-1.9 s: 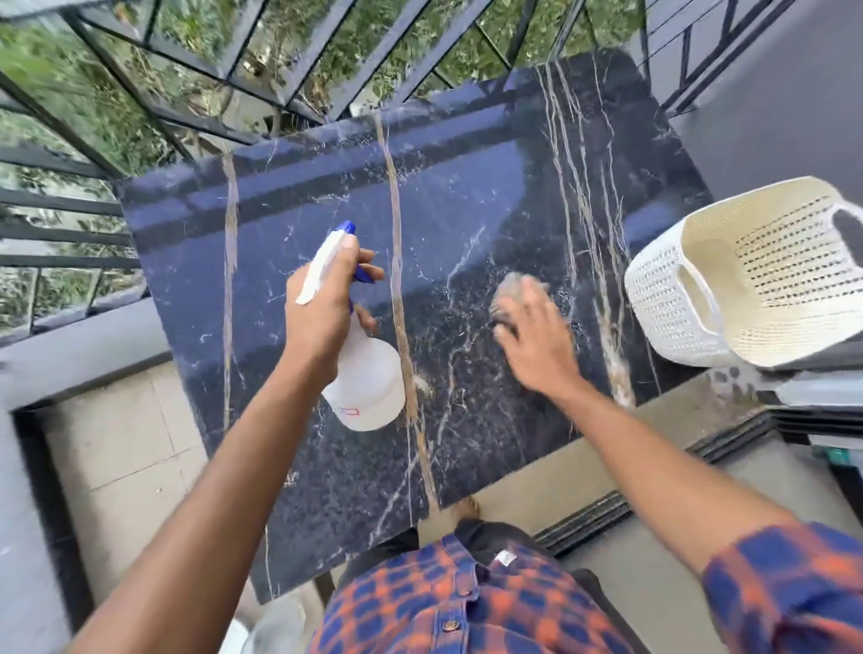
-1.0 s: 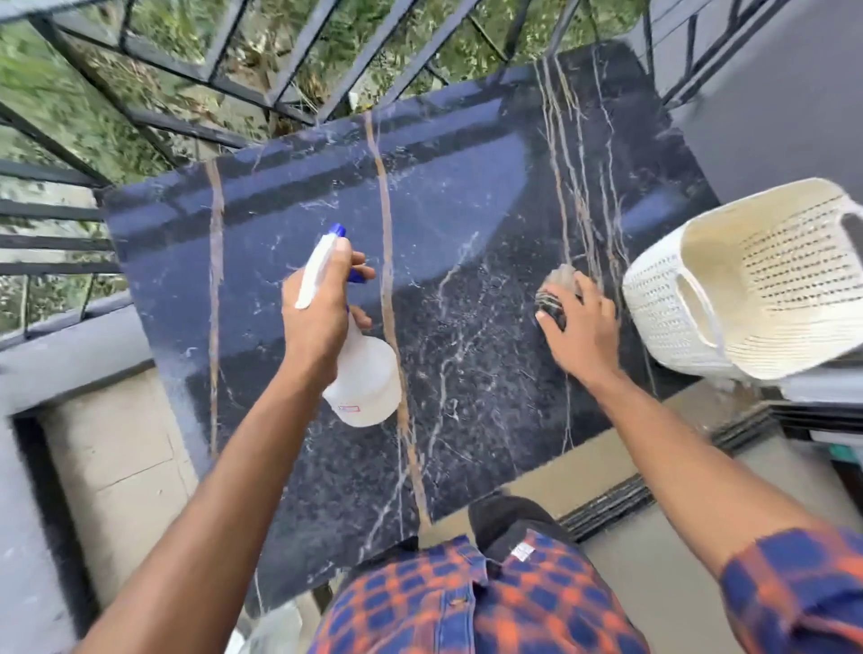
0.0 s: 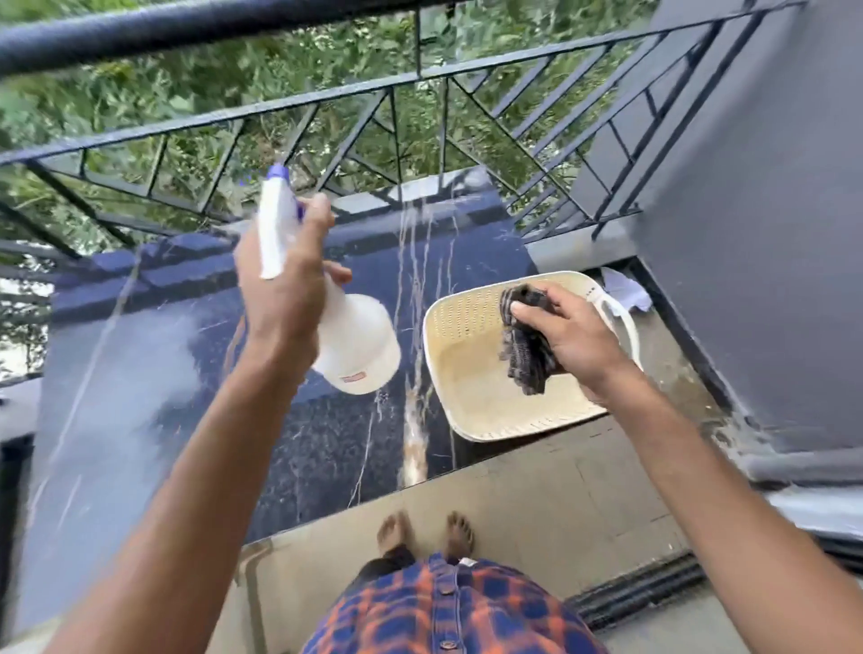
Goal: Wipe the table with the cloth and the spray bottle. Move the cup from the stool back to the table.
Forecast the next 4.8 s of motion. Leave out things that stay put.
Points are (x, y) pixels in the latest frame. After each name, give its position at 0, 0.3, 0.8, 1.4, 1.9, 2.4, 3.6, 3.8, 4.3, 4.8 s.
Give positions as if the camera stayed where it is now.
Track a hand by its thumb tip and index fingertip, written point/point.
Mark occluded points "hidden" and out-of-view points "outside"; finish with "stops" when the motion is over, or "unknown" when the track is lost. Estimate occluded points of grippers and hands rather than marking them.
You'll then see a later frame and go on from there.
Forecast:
white spray bottle with blue nozzle: (337, 313) (494, 323) (500, 362) stops
dark checked cloth: (527, 340) (549, 363) (542, 368) (551, 358) stops
clear smooth drinking glass: hidden hidden hidden hidden hidden outside outside outside (103, 332) (131, 299)
clear textured drinking glass: hidden hidden hidden hidden hidden outside outside (18, 435) (218, 284) (196, 283)
left hand: (320, 196)/(311, 208) (519, 253)/(485, 251) (536, 373)/(501, 332) (436, 314)/(433, 298) outside outside outside outside (120, 333)/(85, 319) (146, 309)/(112, 280)
right hand: (508, 306)/(508, 303) (533, 346)/(543, 338) (529, 372)/(538, 347) (488, 256)/(493, 261) (12, 514)/(28, 495) outside outside (19, 458)/outside (204, 303)/(207, 249) (179, 304)/(190, 252)

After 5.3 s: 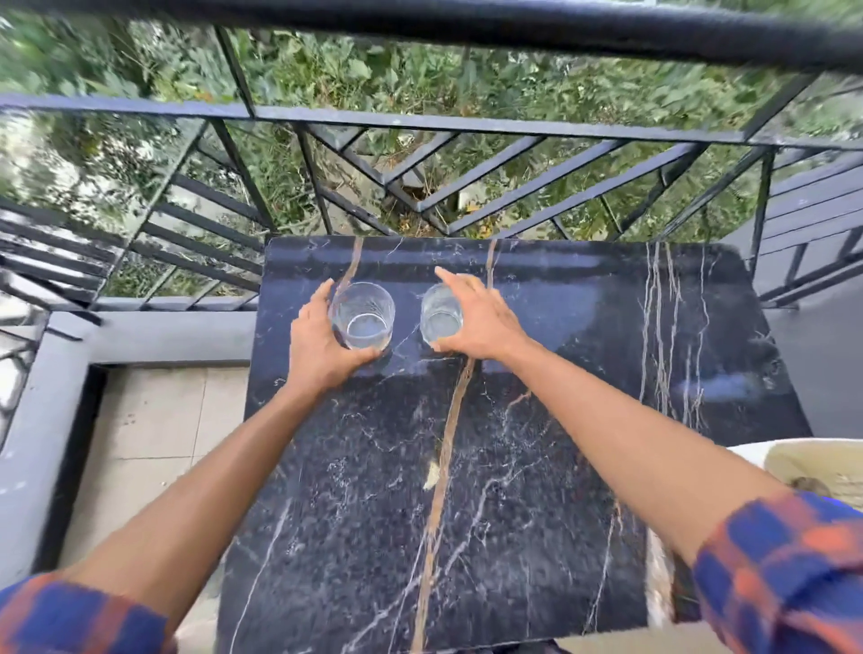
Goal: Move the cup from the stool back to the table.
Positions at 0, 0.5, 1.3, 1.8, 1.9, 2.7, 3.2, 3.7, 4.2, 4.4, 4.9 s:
small beige cup: outside outside outside outside outside (349, 539) (412, 401) (371, 389) stops
white bowl: outside outside outside outside outside (470, 476) (498, 397) (452, 381) (458, 390) stops
left hand: (382, 348)/(331, 288) (229, 549)/(221, 538) outside outside outside (388, 546)/(323, 502) (438, 414)/(391, 379) (392, 414)/(353, 365) (388, 434)/(332, 364) (350, 457)/(305, 409) outside
right hand: (435, 348)/(440, 269) (422, 447)/(425, 439) outside outside outside (450, 539)/(476, 421) (482, 439)/(512, 353) (423, 418)/(471, 340) (432, 422)/(488, 348) (478, 428)/(498, 404) outside

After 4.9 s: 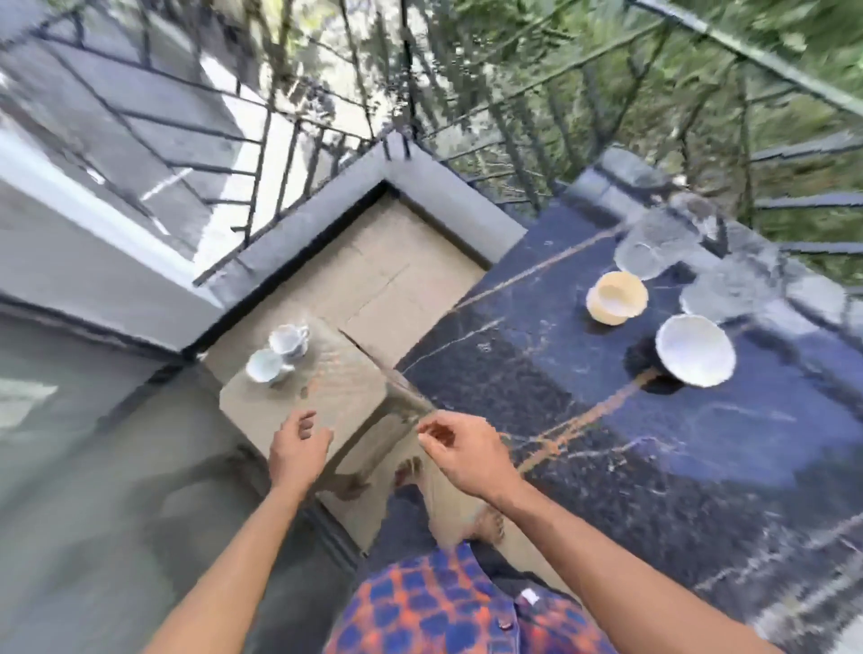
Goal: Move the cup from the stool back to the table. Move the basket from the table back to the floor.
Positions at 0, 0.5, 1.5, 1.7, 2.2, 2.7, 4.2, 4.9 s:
wide white teacup: (267, 367) (267, 367) (316, 299) (498, 324) (805, 372) (817, 335) stops
small white patterned mug: (289, 340) (289, 340) (418, 312) (604, 363) outside (860, 375) outside outside
left hand: (327, 433)/(318, 417) (272, 420)/(238, 398) (350, 314)/(308, 279) (526, 355)/(497, 299) (803, 412)/(809, 354) (801, 365)/(823, 320) outside (784, 612)/(792, 568)
right hand: (422, 441)/(416, 438) (293, 372)/(288, 339) (393, 328)/(420, 294) (575, 369)/(613, 336) (845, 412)/outside (829, 374)/outside outside outside

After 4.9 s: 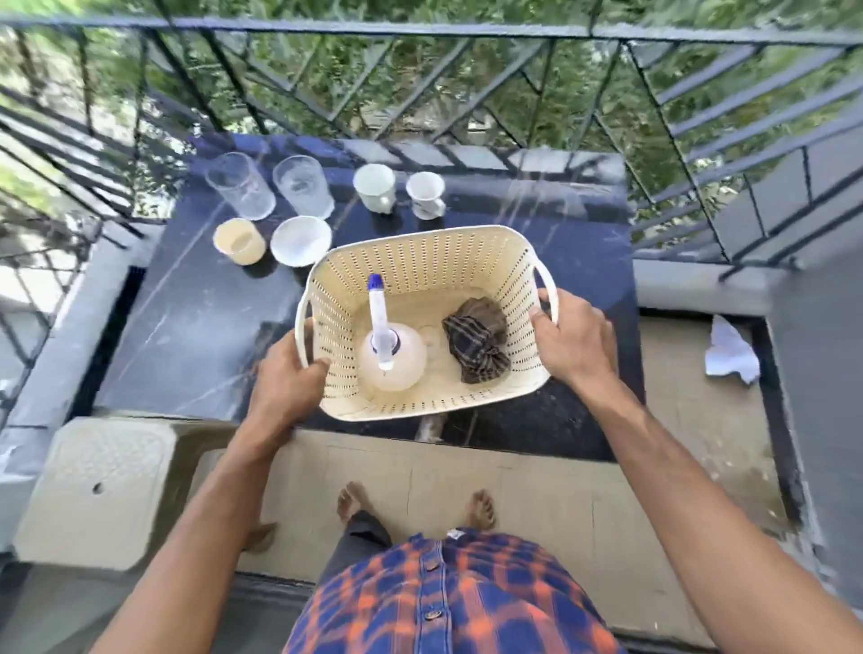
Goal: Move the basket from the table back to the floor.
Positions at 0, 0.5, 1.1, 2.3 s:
cream plastic basket: (423, 324) (77, 402) outside (29, 510)
left hand: (328, 367)/(334, 337) outside outside outside
right hand: (535, 309)/(533, 304) (147, 324)/(168, 324) outside/(14, 419) (46, 440)/(55, 427)

